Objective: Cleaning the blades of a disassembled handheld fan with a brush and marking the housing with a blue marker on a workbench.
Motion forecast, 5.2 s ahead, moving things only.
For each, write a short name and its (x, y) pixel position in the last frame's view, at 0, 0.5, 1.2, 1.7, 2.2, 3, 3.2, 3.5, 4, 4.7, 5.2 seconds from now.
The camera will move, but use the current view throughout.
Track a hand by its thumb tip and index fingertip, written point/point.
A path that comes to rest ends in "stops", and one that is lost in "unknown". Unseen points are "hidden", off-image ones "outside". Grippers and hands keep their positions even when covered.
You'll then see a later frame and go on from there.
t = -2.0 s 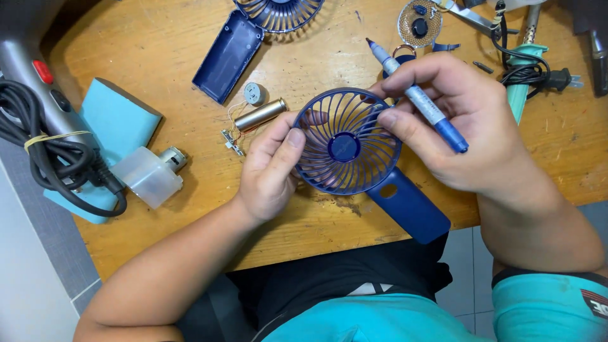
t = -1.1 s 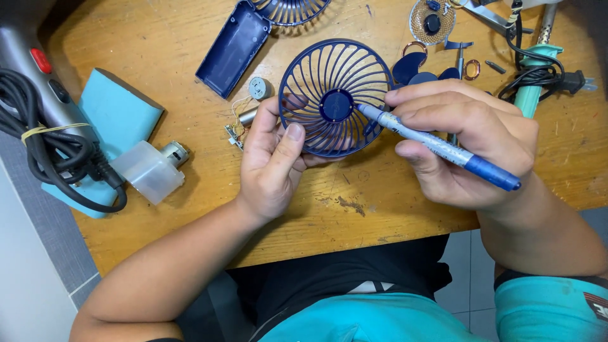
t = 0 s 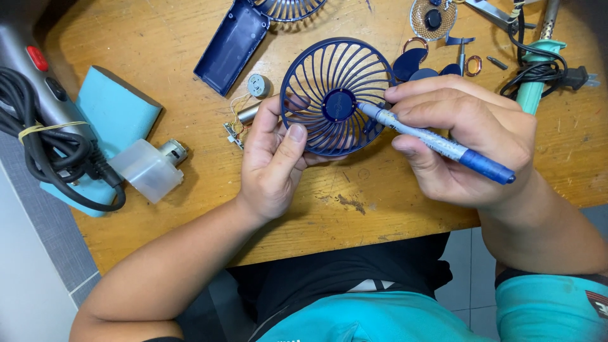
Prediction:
navy fan front grille with handle: (339, 105) (340, 104) (335, 112) (336, 118) (337, 123) (337, 122) (338, 121) stops
blue marker pen: (434, 142) (435, 142) (417, 158) (407, 165) (416, 166) (414, 165) (416, 162) (421, 158) (421, 162) stops
left hand: (300, 130)/(305, 101) (300, 131)/(305, 100) (313, 153)/(305, 87) (316, 140)/(310, 97) (309, 129)/(308, 105) (310, 132)/(307, 108) stops
right hand: (392, 141)/(402, 118) (393, 145)/(401, 120) (382, 160)/(389, 136) (373, 164)/(382, 141) (379, 169)/(387, 142) (376, 167)/(385, 141) (381, 165)/(387, 140) (385, 162)/(388, 139) (381, 164)/(389, 142) stops

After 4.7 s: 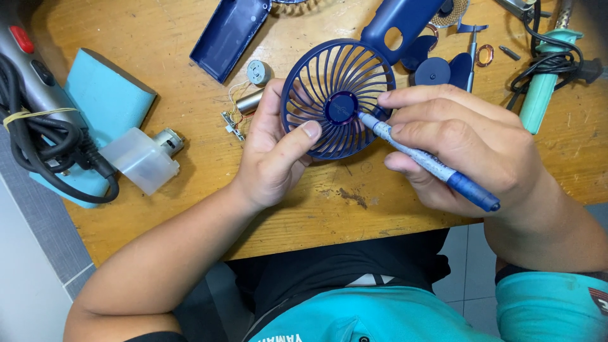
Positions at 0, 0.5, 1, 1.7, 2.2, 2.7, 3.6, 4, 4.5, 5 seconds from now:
navy fan front grille with handle: (341, 107) (340, 108) (342, 109) (345, 114) (346, 118) (346, 121) (330, 126) stops
blue marker pen: (427, 161) (429, 160) (430, 164) (436, 155) (434, 155) (471, 152) (435, 109) (472, 155) (419, 171) (412, 166)
left hand: (315, 126)/(309, 96) (315, 126)/(309, 96) (317, 127)/(311, 97) (318, 128)/(317, 95) (319, 126)/(321, 95) (317, 120)/(322, 98) (292, 101)/(318, 89) (294, 97)/(324, 91) (276, 95)/(319, 93) (279, 97)/(322, 91)
right hand: (388, 160)/(397, 139) (390, 161)/(397, 139) (390, 163)/(397, 142) (393, 158)/(402, 134) (395, 159)/(402, 129) (426, 158)/(428, 122) (410, 116)/(406, 85) (424, 161)/(415, 134) (370, 168)/(371, 147) (366, 160)/(367, 140)

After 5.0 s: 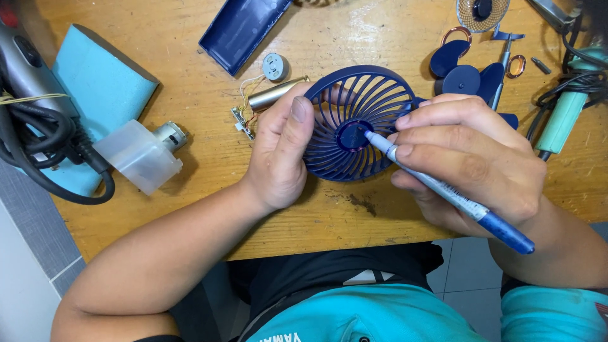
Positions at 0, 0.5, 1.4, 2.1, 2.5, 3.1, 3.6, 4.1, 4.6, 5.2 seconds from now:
navy fan front grille with handle: (354, 135) (357, 136) (356, 137) (356, 136) (357, 136) (356, 136) (357, 135) (358, 133) (360, 131) (366, 122)
blue marker pen: (447, 191) (450, 199) (451, 194) (449, 198) (450, 197) (445, 200) (452, 196) (447, 195) (453, 191) (484, 181)
right hand: (394, 179)/(397, 158) (395, 187)/(395, 165) (396, 186)/(396, 165) (397, 191)/(392, 169) (397, 190)/(395, 166) (394, 191)/(390, 170) (396, 189)/(395, 166) (395, 190)/(393, 166) (397, 185)/(398, 164) (416, 171)/(425, 144)

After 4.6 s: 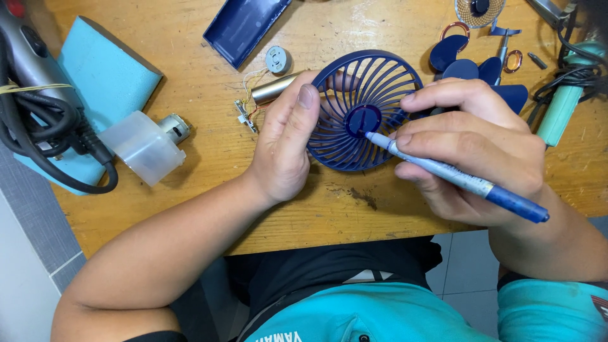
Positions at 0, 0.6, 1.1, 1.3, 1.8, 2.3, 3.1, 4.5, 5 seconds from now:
navy fan front grille with handle: (363, 120) (369, 111) (365, 107) (366, 107) (366, 108) (367, 108) stops
blue marker pen: (455, 176) (485, 165) (461, 172) (457, 170) (458, 171) (458, 171) (458, 169) (461, 167) (467, 167)
left hand: (310, 88)/(352, 83) (314, 98)/(344, 84) (305, 104)/(332, 83) (308, 104)/(334, 86) (309, 105)/(334, 85) (311, 107)/(337, 86) (309, 111)/(335, 89) (312, 117)/(334, 93) (313, 117)/(335, 91)
right hand: (400, 171)/(400, 151) (419, 157)/(427, 131) (406, 165)/(406, 142) (403, 163)/(403, 140) (402, 164)/(403, 144) (404, 163)/(403, 141) stops

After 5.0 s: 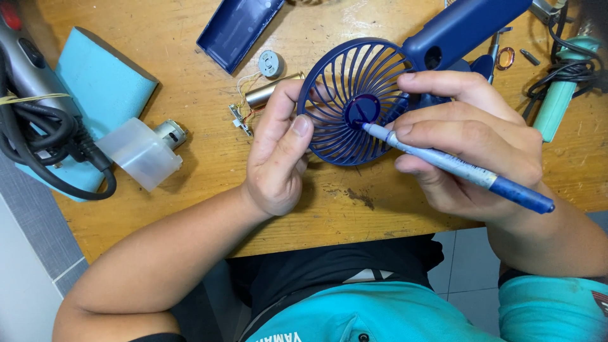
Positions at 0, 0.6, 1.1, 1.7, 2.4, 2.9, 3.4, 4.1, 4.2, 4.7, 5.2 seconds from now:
navy fan front grille with handle: (362, 110) (363, 112) (362, 88) (353, 113) (363, 111) stops
blue marker pen: (456, 166) (454, 166) (511, 94) (485, 103) (463, 167) (453, 165) (453, 164) (460, 164) (451, 166) stops
left hand: (304, 120)/(326, 94) (305, 122)/(326, 95) (305, 119)/(315, 78) (303, 104)/(326, 75) (312, 110)/(332, 75) (312, 109)/(332, 76) (312, 110)/(333, 77) (314, 112)/(333, 75) stops
right hand: (398, 163)/(397, 141) (397, 162)/(399, 136) (437, 107)/(498, 65) (426, 119)/(456, 95) (404, 160)/(412, 140) stops

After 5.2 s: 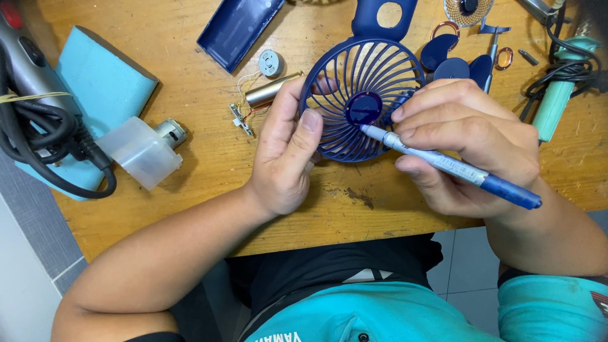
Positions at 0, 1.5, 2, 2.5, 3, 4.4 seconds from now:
navy fan front grille with handle: (364, 109) (366, 110) (365, 108) (388, 117) (363, 102) (361, 101)
blue marker pen: (449, 164) (459, 164) (472, 159) (526, 87) (494, 161) (461, 154)
left hand: (313, 114)/(332, 79) (316, 117)/(334, 85) (317, 118)/(333, 84) (330, 141)/(345, 115) (317, 113)/(313, 67) (318, 109)/(321, 72)
right hand: (399, 159)/(407, 139) (405, 159)/(413, 138) (426, 152)/(431, 129) (457, 85)/(512, 58) (448, 163)/(444, 124) (409, 155)/(411, 128)

